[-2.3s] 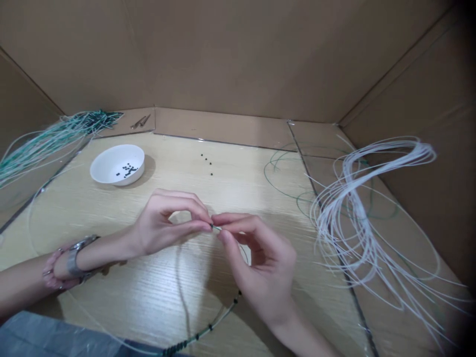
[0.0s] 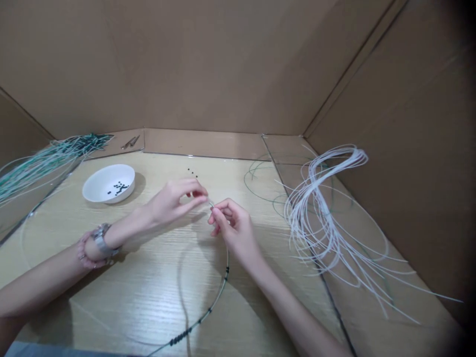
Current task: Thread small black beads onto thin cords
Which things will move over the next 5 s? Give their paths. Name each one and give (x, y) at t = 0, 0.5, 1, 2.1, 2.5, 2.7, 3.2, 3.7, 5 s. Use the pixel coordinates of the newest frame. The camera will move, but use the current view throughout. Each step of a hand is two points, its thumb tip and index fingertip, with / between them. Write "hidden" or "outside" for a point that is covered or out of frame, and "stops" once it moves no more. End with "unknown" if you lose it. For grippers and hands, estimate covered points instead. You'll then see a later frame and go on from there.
green and white cord pair strung with beads: (180, 337) (185, 330) (185, 320) (189, 303) (188, 303) (188, 304) (188, 303) (188, 304) (184, 307)
small black bead: hidden hidden (206, 213) (206, 222) stops
left hand: (204, 196)/(206, 197) (197, 184)/(200, 189) (207, 215)/(204, 212) (208, 224)/(206, 221) (208, 226)/(208, 222) (211, 225)/(208, 220) (210, 227)/(213, 222) (210, 226)/(214, 222) (204, 227)/(214, 227)
right hand: (212, 207)/(212, 216) (215, 206)/(217, 211) (218, 215)/(219, 220) (212, 230)/(213, 233) (215, 232)/(214, 233) (214, 234)/(212, 235) (213, 230)/(212, 231) stops

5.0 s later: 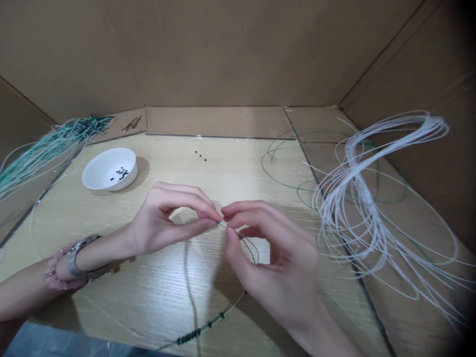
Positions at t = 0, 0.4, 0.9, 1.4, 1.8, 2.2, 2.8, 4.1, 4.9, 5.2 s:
green and white cord pair strung with beads: (189, 336) (187, 338) (184, 351) (181, 323) outside (184, 350) (178, 335) (217, 244) (178, 334) (186, 322)
small black bead: (205, 160) (205, 160) (205, 160) (205, 160) (205, 160) hidden hidden hidden (234, 203) (230, 212)
left hand: (214, 223)/(227, 225) (215, 228)/(227, 229) (211, 221)/(217, 222) (186, 180)/(186, 185) (220, 202)/(222, 203) (209, 159)/(212, 162) (175, 172)/(177, 178) outside (236, 206)/(236, 199) (232, 213)/(232, 210)
right hand: (230, 229)/(224, 233) (230, 229)/(219, 230) (223, 224)/(219, 228) (218, 233)/(219, 235) (225, 205)/(222, 210) (236, 195)/(235, 201) (240, 188)/(240, 192) (303, 168)/(317, 174) (239, 206)/(236, 212) (244, 218)/(243, 226)

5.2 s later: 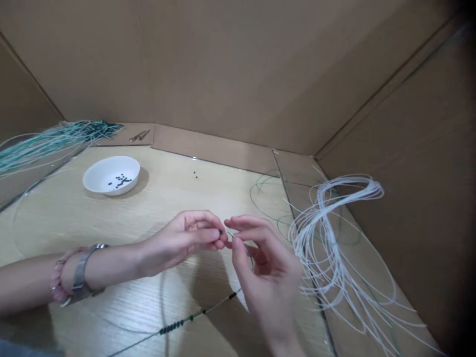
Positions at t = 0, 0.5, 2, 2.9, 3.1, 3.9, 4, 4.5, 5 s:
small black bead: (221, 232) (220, 240) (215, 242) (217, 240) (218, 241) (217, 236) (217, 235) (217, 241) (216, 234)
left hand: (223, 233)/(223, 230) (221, 240)/(226, 238) (216, 240)/(211, 243) (219, 242)/(220, 240) (220, 242)/(220, 242) (217, 238)/(219, 237) (216, 237)/(218, 236) (211, 244)/(217, 243) (214, 236)/(215, 236)
right hand: (232, 239)/(231, 245) (227, 249)/(228, 255) (220, 252)/(220, 257) (221, 250)/(218, 255) (222, 250)/(216, 253) (224, 242)/(218, 245) (224, 242)/(218, 247) (223, 246)/(215, 250) (226, 241)/(219, 239)

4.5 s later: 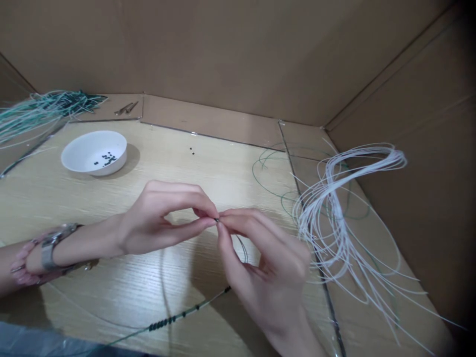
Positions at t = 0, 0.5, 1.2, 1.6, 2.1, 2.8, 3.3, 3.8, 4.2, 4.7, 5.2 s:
green and white cord pair strung with beads: (161, 323) (157, 320) (156, 321) (157, 321) (152, 328) (174, 286) (158, 340) (160, 342) (157, 345) (162, 348) (163, 345)
small black bead: (193, 154) (193, 154) (193, 154) (193, 154) (193, 154) (193, 154) (205, 166) (213, 175) (218, 181) (227, 209) (226, 213)
left hand: (210, 224)/(217, 222) (212, 215)/(214, 216) (212, 215)/(214, 216) (207, 215)/(216, 220) (211, 216)/(215, 218) (190, 167)/(187, 173) (202, 164)/(206, 159) (191, 158)/(196, 162) (218, 181)/(218, 180) (230, 209)/(230, 209) (229, 215)/(228, 212)
right hand: (223, 226)/(214, 231) (227, 220)/(218, 218) (225, 222)/(217, 226) (220, 222)/(215, 223) (221, 223)/(219, 220) (220, 226)/(216, 218) (222, 197)/(221, 204) (218, 198)/(218, 207) (231, 202)/(229, 204) (233, 222)/(235, 224) (232, 225)/(232, 227)

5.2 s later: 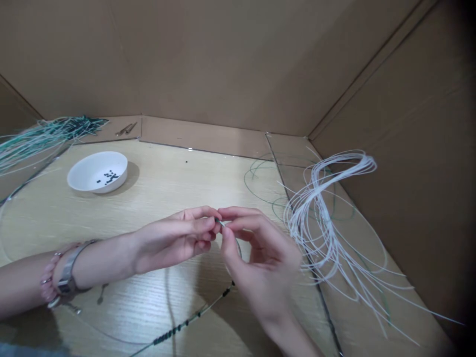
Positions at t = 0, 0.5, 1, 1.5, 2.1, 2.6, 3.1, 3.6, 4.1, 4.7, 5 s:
green and white cord pair strung with beads: (164, 336) (164, 335) (163, 335) (163, 334) (163, 331) (161, 334) (161, 334) (161, 333) (156, 344) (162, 319) (165, 306)
left hand: (218, 222)/(218, 219) (217, 221)/(215, 225) (220, 221)/(222, 220) (222, 224)/(219, 220) (218, 220)/(218, 214) (217, 220)/(221, 217) (217, 221)/(221, 216) (217, 224)/(223, 221) (209, 216)/(215, 224) (191, 177)/(193, 184) (197, 187)/(199, 193)
right hand: (222, 231)/(221, 232) (222, 231)/(221, 235) (222, 228)/(223, 231) (219, 229)/(217, 230) (221, 229)/(219, 231) (222, 230)/(220, 232) (220, 231)/(218, 230) (222, 229)/(216, 229) (212, 222)/(209, 218) (215, 223)/(217, 225) (208, 222)/(207, 205)

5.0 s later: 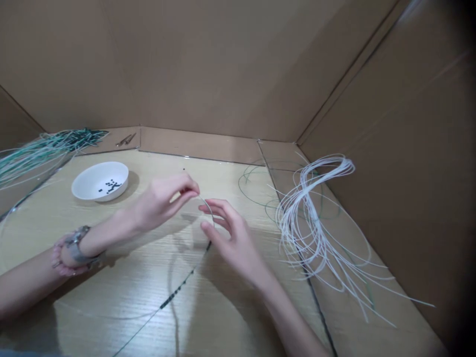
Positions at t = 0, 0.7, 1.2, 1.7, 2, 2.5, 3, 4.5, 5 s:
green and white cord pair strung with beads: (167, 300) (170, 344) (175, 344) (179, 316) (179, 312) stops
small black bead: (184, 170) (202, 186) (213, 197) (216, 216) (217, 218) (216, 218) (216, 220) (217, 224) (216, 224)
left hand: (194, 192)/(196, 197) (187, 169)/(188, 174) (217, 193)/(214, 199) (219, 215)/(218, 215) (219, 216)/(218, 217) (219, 214)/(219, 218) (217, 216)/(218, 220) (215, 223)/(222, 225) (213, 224)/(218, 225)
right hand: (205, 224)/(203, 208) (226, 205)/(225, 209) (229, 212)/(225, 218) (224, 220)/(221, 221) (223, 223)/(222, 225) (222, 224)/(219, 225) (221, 226)/(219, 228) (221, 229)/(218, 230) (220, 229)/(214, 227)

